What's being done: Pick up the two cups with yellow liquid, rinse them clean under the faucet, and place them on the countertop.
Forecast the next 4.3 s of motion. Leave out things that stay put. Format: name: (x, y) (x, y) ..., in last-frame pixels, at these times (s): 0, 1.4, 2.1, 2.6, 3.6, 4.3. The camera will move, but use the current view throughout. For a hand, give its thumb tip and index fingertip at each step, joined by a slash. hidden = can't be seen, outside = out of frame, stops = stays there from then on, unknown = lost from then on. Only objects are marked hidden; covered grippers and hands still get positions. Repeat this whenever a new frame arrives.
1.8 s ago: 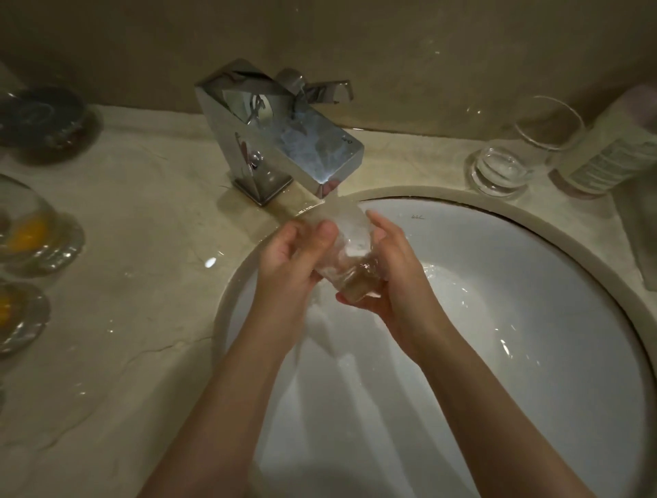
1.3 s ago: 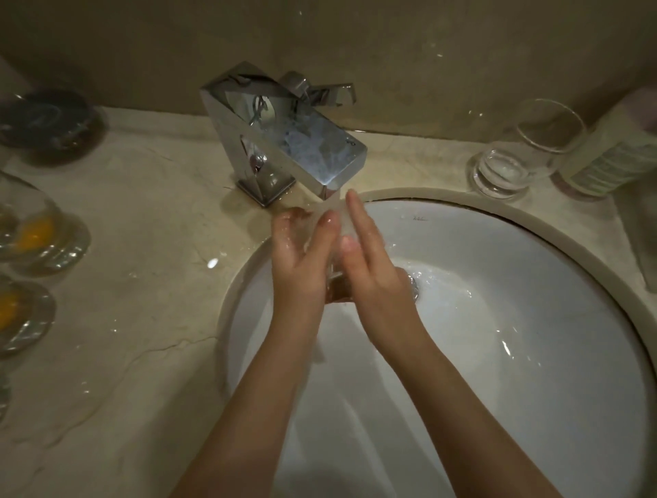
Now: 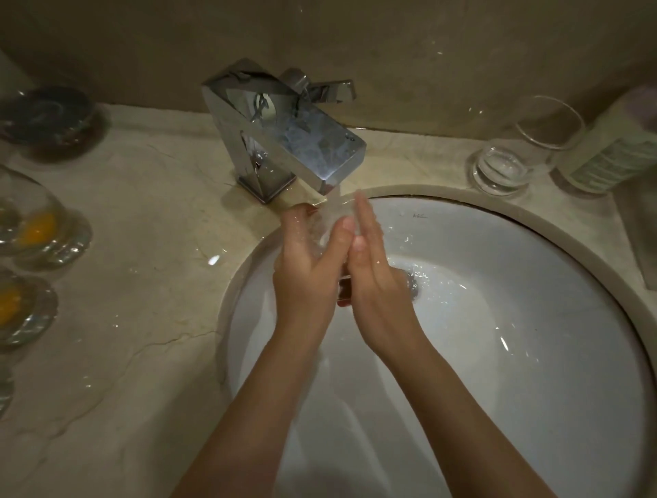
clear glass cup: (334, 244) (341, 251) (334, 267) (362, 270) (503, 195) (543, 199)
clear glass cup: (524, 148) (524, 148) (524, 148) (524, 148) (524, 148) (570, 196)
left hand: (348, 217)/(328, 204) (355, 261)/(329, 224) (346, 277)/(325, 237) (363, 268)/(344, 238) (490, 251)/(422, 174) (517, 262)/(444, 166)
right hand: (357, 225)/(354, 186) (389, 90)/(388, 90) (355, 77)/(360, 76) (405, 162)/(393, 160) (507, 165)/(554, 159) (529, 196)/(594, 173)

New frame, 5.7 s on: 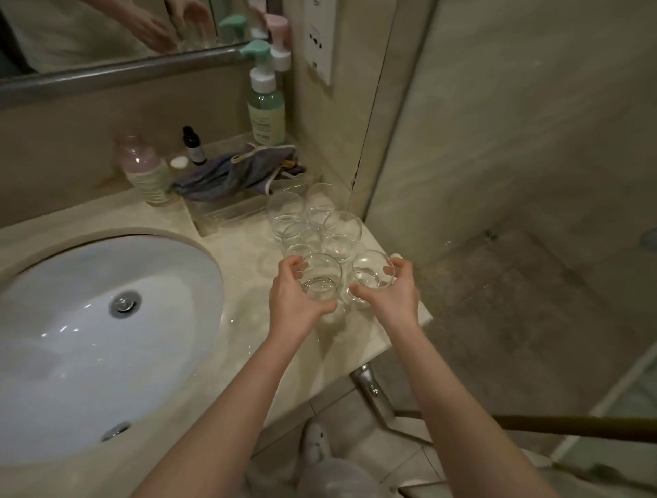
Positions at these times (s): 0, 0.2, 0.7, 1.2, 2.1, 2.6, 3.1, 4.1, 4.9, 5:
clear glass cup: (320, 280) (336, 275) (347, 267) (343, 267) (339, 257) hidden hidden hidden hidden hidden
clear glass cup: (369, 275) (377, 268) (385, 260) (379, 255) (365, 259) hidden hidden hidden hidden hidden
glass cup with yellow liquid: outside outside outside outside outside outside outside outside outside (11, 296)
left hand: (339, 301)/(302, 257) (348, 300)/(316, 258) (358, 293)/(323, 256) (356, 291)/(314, 261) (189, 336)/(169, 306) outside outside outside outside outside
right hand: (350, 285)/(385, 259) (359, 279)/(392, 255) (365, 278)/(392, 249) (362, 274)/(383, 239) (261, 297)/(256, 260) outside outside outside outside outside/(14, 273)

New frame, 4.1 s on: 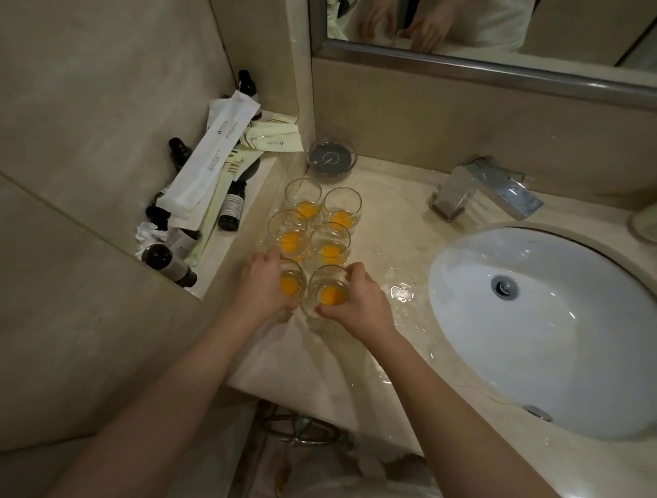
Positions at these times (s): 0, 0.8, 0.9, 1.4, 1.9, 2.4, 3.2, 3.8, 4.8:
glass cup with yellow liquid: (286, 281) (486, 272) (505, 266) (520, 255) (518, 243) (520, 238) (504, 236) (508, 233) (508, 244)
glass cup with yellow liquid: (330, 290) (535, 270) (555, 261) (582, 213) (570, 199) stops
left hand: (300, 304)/(280, 258) (516, 297)/(463, 249) (538, 294)/(483, 247) (539, 279)/(508, 236) (539, 264)/(505, 225) (537, 260)/(512, 225) (522, 256)/(499, 220) (523, 253)/(504, 220) (506, 249)/(504, 229)
right hand: (315, 306)/(346, 273) (517, 280)/(547, 256) (537, 272)/(567, 249) (566, 221)/(594, 201) (556, 201)/(583, 188) (592, 195)/(614, 184) (513, 173)/(506, 167) (517, 165)/(500, 164) (523, 237)/(511, 234)

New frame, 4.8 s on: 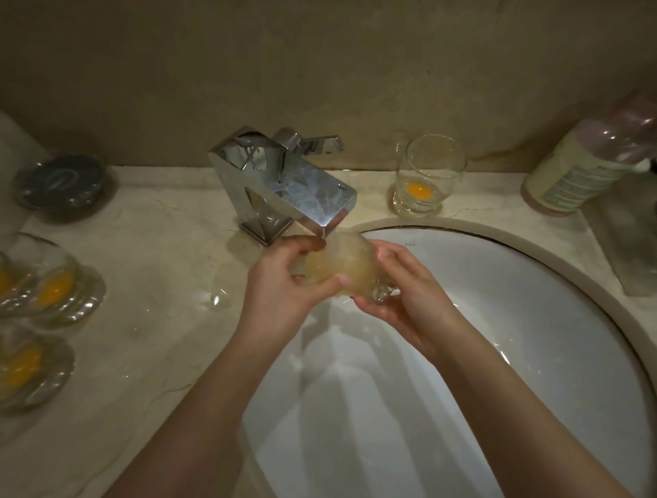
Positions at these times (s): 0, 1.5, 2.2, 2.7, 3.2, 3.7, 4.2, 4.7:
glass cup with yellow liquid: (347, 267) (355, 266) (358, 264) (358, 266) (360, 274) (353, 276) (337, 278) (323, 288)
left hand: (349, 275)/(332, 244) (346, 249)/(362, 247) (357, 260)/(370, 250) (354, 264)/(366, 250) (358, 277)/(366, 257) (345, 267)/(340, 257) (346, 249)/(334, 251) (332, 257)/(311, 252)
right hand: (376, 247)/(360, 245) (361, 271)/(360, 241) (364, 263)/(360, 239) (368, 270)/(362, 241) (365, 260)/(358, 247) (368, 263)/(357, 268) (339, 269)/(345, 222) (332, 277)/(332, 234)

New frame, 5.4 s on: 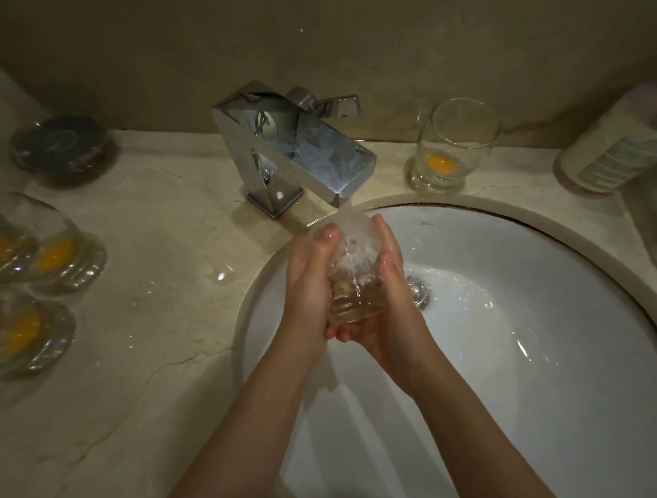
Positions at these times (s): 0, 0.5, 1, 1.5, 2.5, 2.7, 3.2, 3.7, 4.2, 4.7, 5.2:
glass cup with yellow liquid: (351, 267) (351, 265) (350, 260) (355, 260) (351, 261) (344, 258) (343, 273) (333, 270) (331, 285) (389, 320) (498, 304)
left hand: (336, 226)/(344, 230) (329, 222)/(346, 234) (327, 216)/(342, 221) (343, 213)/(342, 215) (343, 218)/(366, 249) (357, 224)/(340, 219) (389, 292)/(336, 236) (383, 284)/(324, 232) (376, 299)/(321, 238) (435, 291)/(393, 290) (540, 266)/(505, 283)
right hand: (374, 239)/(369, 204) (367, 236)/(367, 204) (373, 240)/(368, 199) (370, 231)/(352, 211) (369, 243)/(356, 211) (357, 246)/(370, 202) (390, 249)/(389, 214) (360, 93)/(364, 91) (359, 103)/(355, 105) (402, 267)/(400, 281) (522, 259)/(499, 282)

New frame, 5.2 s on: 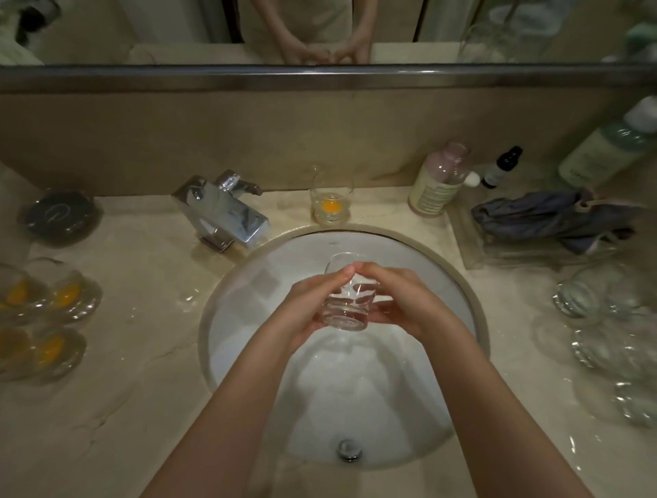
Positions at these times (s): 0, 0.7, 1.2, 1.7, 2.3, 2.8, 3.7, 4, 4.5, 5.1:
glass cup with yellow liquid: (348, 293) (382, 199) stops
glass cup with yellow liquid: (332, 197) (332, 197) (331, 196) (319, 217) (262, 269) (259, 268) (262, 260) (271, 259) (280, 276) (283, 269)
left hand: (356, 270)/(356, 280) (341, 232)/(307, 205) (352, 211)/(313, 179) (345, 235)/(305, 201) (289, 287)/(253, 254) (284, 284)/(252, 251) (288, 278)/(257, 245) (291, 271)/(263, 239) (287, 280)/(267, 253) (281, 259)/(293, 255)
right hand: (351, 267)/(351, 280) (368, 210)/(396, 181) (370, 203)/(399, 177) (380, 186)/(400, 169) (251, 179)/(255, 172) (251, 181)/(242, 175) (273, 181)/(270, 179) (292, 237)/(282, 236) (298, 266)/(295, 267) (292, 253)/(288, 245)

